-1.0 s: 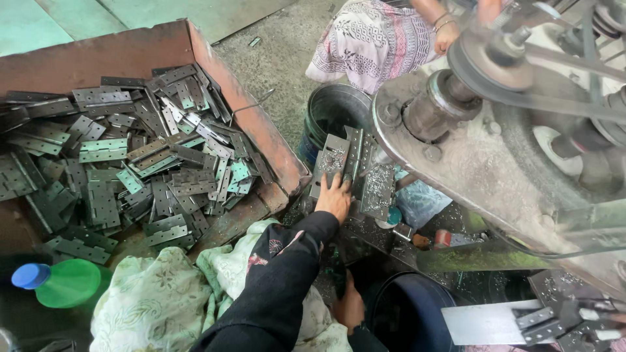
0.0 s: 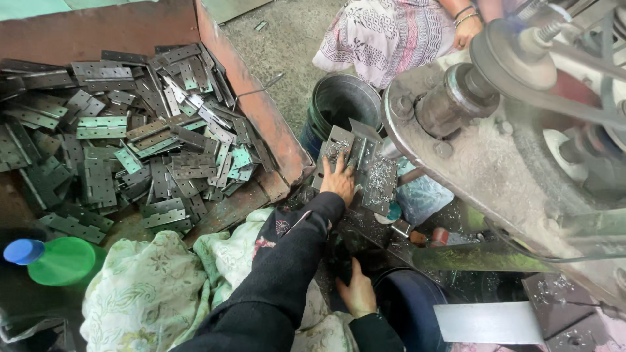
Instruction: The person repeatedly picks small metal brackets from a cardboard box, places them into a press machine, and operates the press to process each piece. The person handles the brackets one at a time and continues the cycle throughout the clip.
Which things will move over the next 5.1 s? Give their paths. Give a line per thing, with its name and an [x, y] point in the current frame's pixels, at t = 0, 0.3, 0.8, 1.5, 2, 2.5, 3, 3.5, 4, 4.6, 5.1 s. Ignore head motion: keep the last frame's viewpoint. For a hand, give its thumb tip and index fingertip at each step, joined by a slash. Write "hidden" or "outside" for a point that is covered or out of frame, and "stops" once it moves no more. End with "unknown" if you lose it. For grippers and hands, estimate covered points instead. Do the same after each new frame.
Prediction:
steel hinge with holes: hidden hidden hidden hidden hidden [362, 193] [357, 180] [355, 176] [357, 172] [364, 155] [368, 149]
dark green press lever handle: [341, 262] [335, 262] [346, 252] [346, 256] [354, 249] [357, 284] [354, 250] [338, 265] [337, 269] [344, 260] [341, 260]
left hand: [353, 185]/[350, 176] [353, 183]/[352, 173] [347, 211]/[342, 203] [347, 211]/[345, 200] [348, 210]/[354, 198] [332, 192]/[336, 173] [353, 201]/[347, 194] [349, 197]/[348, 187] [348, 190]/[348, 182] [354, 186]/[352, 175] [356, 182]/[357, 167]
right hand: [339, 282]/[356, 258] [327, 281]/[346, 260] [343, 272]/[359, 250] [341, 275]/[359, 252] [353, 257]/[366, 239] [374, 215]/[380, 205] [351, 258]/[365, 236] [337, 286]/[354, 262] [334, 284]/[353, 259] [342, 276]/[359, 254] [337, 276]/[357, 254]

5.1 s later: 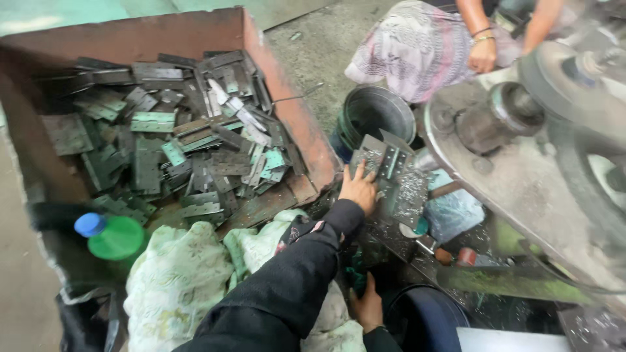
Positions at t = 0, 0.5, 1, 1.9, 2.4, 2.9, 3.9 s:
dark green press lever handle: [356, 272] [372, 259] [368, 261] [367, 269] [363, 268] [348, 276] [357, 279]
left hand: [377, 194]/[378, 179] [234, 195]/[233, 191] [234, 193]/[236, 174] [367, 219]/[375, 203] [368, 216]/[363, 207] [370, 210]/[372, 194] [373, 208]/[372, 191]
right hand: [351, 287]/[373, 267] [365, 278]/[381, 260] [361, 279]/[378, 261] [360, 284]/[380, 263] [359, 288]/[376, 264] [343, 290]/[363, 268] [353, 296]/[371, 271]

